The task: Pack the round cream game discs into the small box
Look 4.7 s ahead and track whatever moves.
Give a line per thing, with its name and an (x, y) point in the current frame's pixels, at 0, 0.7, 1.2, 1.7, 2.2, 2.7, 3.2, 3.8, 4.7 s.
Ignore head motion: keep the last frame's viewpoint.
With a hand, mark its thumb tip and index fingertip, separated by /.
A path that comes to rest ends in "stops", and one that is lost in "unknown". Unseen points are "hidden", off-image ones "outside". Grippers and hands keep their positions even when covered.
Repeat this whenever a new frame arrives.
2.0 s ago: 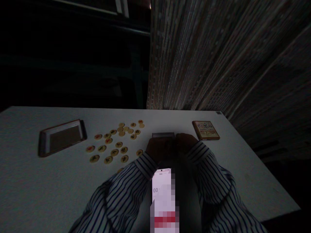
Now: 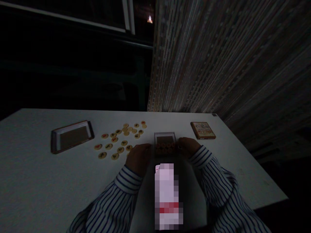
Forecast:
left hand: (149, 149)/(151, 146) (150, 149)/(152, 148) (150, 149)/(152, 147) (150, 150)/(152, 148) (151, 150)/(153, 148) (151, 150)/(152, 148) (150, 150)/(152, 148) (150, 150)/(151, 148) (134, 155)/(136, 154)
right hand: (178, 149)/(178, 148) (177, 149)/(179, 148) (177, 148)/(179, 147) (175, 146)/(174, 146) (175, 147)/(175, 147) (172, 148)/(171, 146) (175, 147)/(175, 147) (178, 146)/(174, 142) (166, 148)/(167, 149)

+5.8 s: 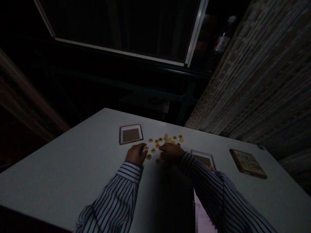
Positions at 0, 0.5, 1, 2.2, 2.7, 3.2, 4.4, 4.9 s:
cream game disc with red character: (145, 149) (145, 148) (152, 146) (183, 153) (196, 158) (203, 160) (211, 154) (213, 155)
left hand: (146, 151)/(145, 145) (146, 149)/(145, 143) (152, 150)/(149, 141) (185, 157)/(178, 149) (196, 159)/(194, 155) (202, 160)/(199, 157) (199, 157)/(197, 155) (197, 161)/(194, 157)
right hand: (162, 154)/(159, 149) (156, 152)/(153, 148) (159, 147)/(155, 146) (186, 153)/(181, 152) (200, 157)/(196, 155) (206, 164)/(200, 157) (212, 159)/(209, 152) (214, 158)/(211, 154)

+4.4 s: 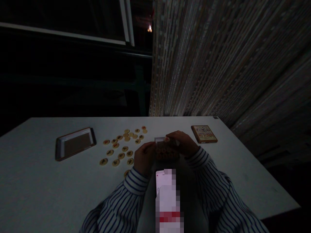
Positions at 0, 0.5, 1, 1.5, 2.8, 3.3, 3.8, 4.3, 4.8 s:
cream game disc with red character: (167, 139) (173, 138) hidden hidden hidden hidden hidden hidden hidden
right hand: (168, 144)/(166, 138) (174, 141)/(173, 138) (175, 145)/(174, 142) (176, 146)/(174, 143) (176, 144)/(174, 143) (176, 145)/(174, 144) (176, 144)/(174, 143) (176, 145)/(174, 143) (177, 138)/(175, 138)

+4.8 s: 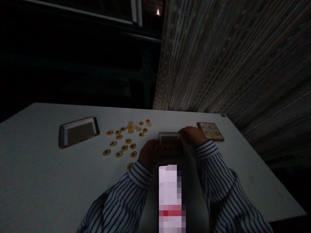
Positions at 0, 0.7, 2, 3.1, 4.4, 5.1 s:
left hand: (160, 145)/(160, 142) (162, 150)/(163, 145) (130, 138)/(130, 133) (105, 140)/(104, 134) (104, 138)/(106, 134) (99, 136)/(106, 132)
right hand: (182, 134)/(180, 134) (183, 139)/(179, 135) (175, 131)/(176, 132) (123, 132)/(124, 131) (106, 136)/(109, 133) (103, 136)/(107, 132)

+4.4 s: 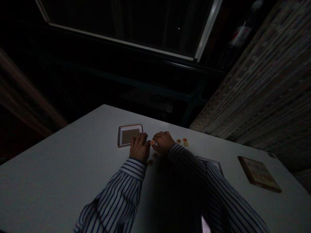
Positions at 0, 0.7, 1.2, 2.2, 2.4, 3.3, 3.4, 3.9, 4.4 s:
cream game disc with red character: (153, 142) (158, 143) (167, 148) (196, 156) (203, 157) (222, 156) (222, 155) (224, 153) (227, 152)
left hand: (149, 145)/(150, 142) (155, 145)/(157, 142) (167, 148)/(165, 146) (197, 157)/(192, 153) (206, 158)/(201, 154) (226, 155)/(220, 150) (228, 155)/(221, 150) (228, 152)/(222, 147) (229, 152)/(223, 148)
right hand: (153, 145)/(154, 142) (158, 146)/(159, 142) (169, 153)/(168, 147) (199, 162)/(196, 154) (206, 162)/(203, 154) (224, 161)/(221, 154) (225, 161)/(221, 154) (227, 158)/(224, 149) (232, 157)/(226, 150)

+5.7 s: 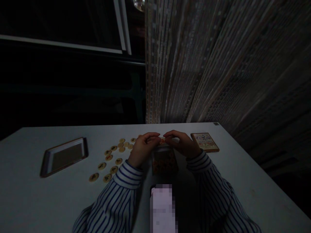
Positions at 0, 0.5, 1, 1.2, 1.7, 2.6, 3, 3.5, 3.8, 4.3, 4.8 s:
cream game disc with red character: (162, 141) (162, 139) (162, 141) (162, 141) (163, 140) (162, 144) (166, 146) hidden hidden hidden hidden
left hand: (161, 139)/(160, 135) (161, 138)/(159, 135) (162, 139)/(160, 136) (162, 140)/(160, 136) (162, 139)/(159, 136) (160, 141)/(158, 138) (156, 143)/(156, 138) (154, 145)/(154, 140) stops
right hand: (167, 142)/(164, 137) (166, 141)/(164, 136) (166, 143)/(163, 138) (167, 142)/(163, 138) (165, 143)/(162, 138) (164, 149)/(162, 142) (166, 151)/(163, 145) (168, 152)/(168, 151) (168, 154)/(168, 153) stops

